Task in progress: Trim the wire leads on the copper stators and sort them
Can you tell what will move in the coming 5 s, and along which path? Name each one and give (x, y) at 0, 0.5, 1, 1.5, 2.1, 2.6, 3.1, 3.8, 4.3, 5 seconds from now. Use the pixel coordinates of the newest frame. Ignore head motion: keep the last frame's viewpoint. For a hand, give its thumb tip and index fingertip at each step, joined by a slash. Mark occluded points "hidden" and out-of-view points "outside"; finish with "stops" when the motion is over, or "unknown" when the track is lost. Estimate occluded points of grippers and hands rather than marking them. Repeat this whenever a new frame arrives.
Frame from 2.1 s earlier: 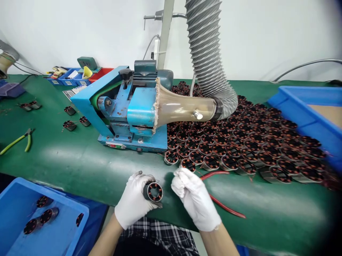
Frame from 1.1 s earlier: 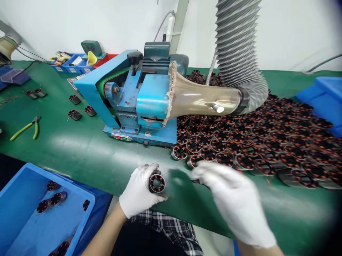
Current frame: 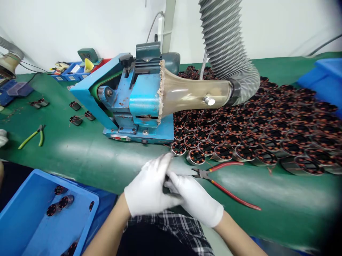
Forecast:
copper-wound stator: (168, 185) (164, 179) (165, 180) (160, 180) (165, 201) (167, 196) (162, 187) (151, 182) (161, 183) (156, 182)
left hand: (181, 201)/(177, 157) (167, 182)/(172, 178) (166, 183)/(170, 181) (164, 191)/(163, 169) (165, 203)/(174, 194) (171, 206)/(175, 189) (166, 205)/(174, 200) (156, 193)/(155, 173) (157, 196)/(150, 164) (162, 195)/(157, 165)

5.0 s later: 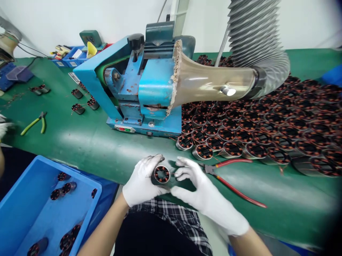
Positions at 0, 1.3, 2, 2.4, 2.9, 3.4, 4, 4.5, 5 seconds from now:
copper-wound stator: (161, 175) (161, 175) (160, 176) (160, 176) (160, 178) (161, 184) (172, 188) (174, 195) (169, 180)
left hand: (166, 187)/(163, 158) (168, 188)/(163, 168) (164, 186)/(161, 175) (167, 188)/(160, 176) (165, 193)/(162, 168) (166, 200)/(168, 176) (163, 190)/(179, 183) (174, 207)/(185, 202) (169, 191)/(168, 179)
right hand: (174, 181)/(176, 162) (167, 163)/(171, 174) (174, 157)/(175, 166) (175, 172)/(173, 172) (184, 163)/(179, 158) (178, 186)/(172, 188) (188, 184)/(191, 197) (192, 187)/(204, 203) (186, 184)/(187, 196)

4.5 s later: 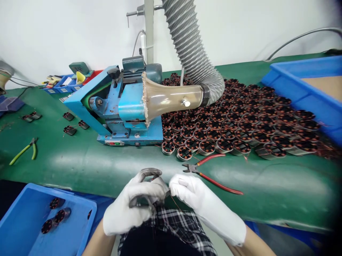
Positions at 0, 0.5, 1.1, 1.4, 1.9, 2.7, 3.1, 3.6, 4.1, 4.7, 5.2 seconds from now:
copper-wound stator: (157, 193) (154, 183) (152, 184) (151, 183) (151, 188) (150, 187) (151, 188) (150, 188) (156, 191) (156, 195) (157, 192)
left hand: (157, 204)/(164, 197) (156, 193)/(153, 181) (158, 193)/(154, 176) (157, 192)/(152, 171) (157, 197)/(154, 178) (158, 196)/(155, 179) (158, 197)/(155, 180) (157, 198)/(155, 175) (155, 208)/(158, 198) (153, 198)/(156, 183) (154, 194)/(160, 183)
right hand: (170, 184)/(180, 196) (167, 183)/(170, 194) (182, 182)/(178, 188) (168, 197)/(165, 180) (166, 171)/(168, 172) (167, 185)/(157, 175) (165, 182)/(167, 194) (163, 190)/(158, 180) (168, 187)/(174, 202) (169, 184)/(179, 199) (168, 185)/(178, 201)

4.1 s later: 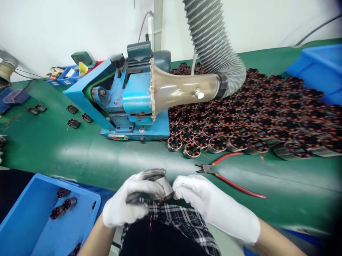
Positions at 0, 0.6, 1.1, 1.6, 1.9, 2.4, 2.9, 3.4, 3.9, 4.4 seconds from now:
copper-wound stator: (162, 189) (163, 195) (163, 191) (158, 185) (154, 182) (164, 191) (155, 181) (162, 181) (170, 188) (170, 188)
red-handled wire cutters: (218, 171) (218, 171) (218, 171) (218, 171) (218, 171) (218, 171) (220, 170) (220, 180) (196, 224) (189, 215)
left hand: (161, 207)/(164, 197) (158, 197)/(162, 182) (159, 192)/(167, 182) (155, 187)/(162, 177) (157, 187)/(157, 172) (176, 216)/(169, 169) (158, 188)/(163, 166) (166, 183)/(166, 181) (172, 191)/(173, 189) (172, 191)/(172, 190)
right hand: (175, 186)/(181, 202) (177, 183)/(188, 200) (176, 184)/(187, 201) (167, 184)/(172, 194) (186, 178)/(183, 183) unknown

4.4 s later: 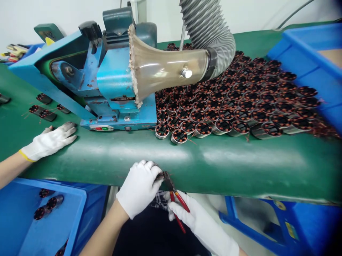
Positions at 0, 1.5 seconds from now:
left hand: (160, 178)/(160, 177) (156, 172)/(158, 174)

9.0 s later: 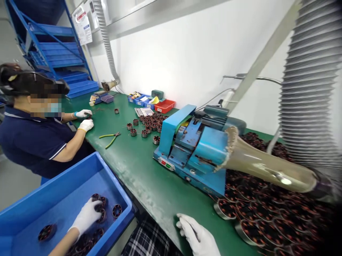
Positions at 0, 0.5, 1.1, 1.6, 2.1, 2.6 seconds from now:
bunch of copper-wound stators: (99, 206) (133, 159) (141, 156) (144, 156) stops
copper-wound stator: hidden hidden hidden (212, 235) (203, 234) (205, 240)
left hand: (96, 213)/(102, 204) (132, 165)/(135, 158) (145, 172)/(144, 168) (213, 227)/(205, 227) (188, 234)/(192, 206) outside/(208, 228)
right hand: (182, 219)/(176, 218) (192, 223)/(186, 219) (197, 231)/(190, 225) (201, 233)/(228, 214) (226, 252)/(236, 227) (217, 226)/(210, 222)

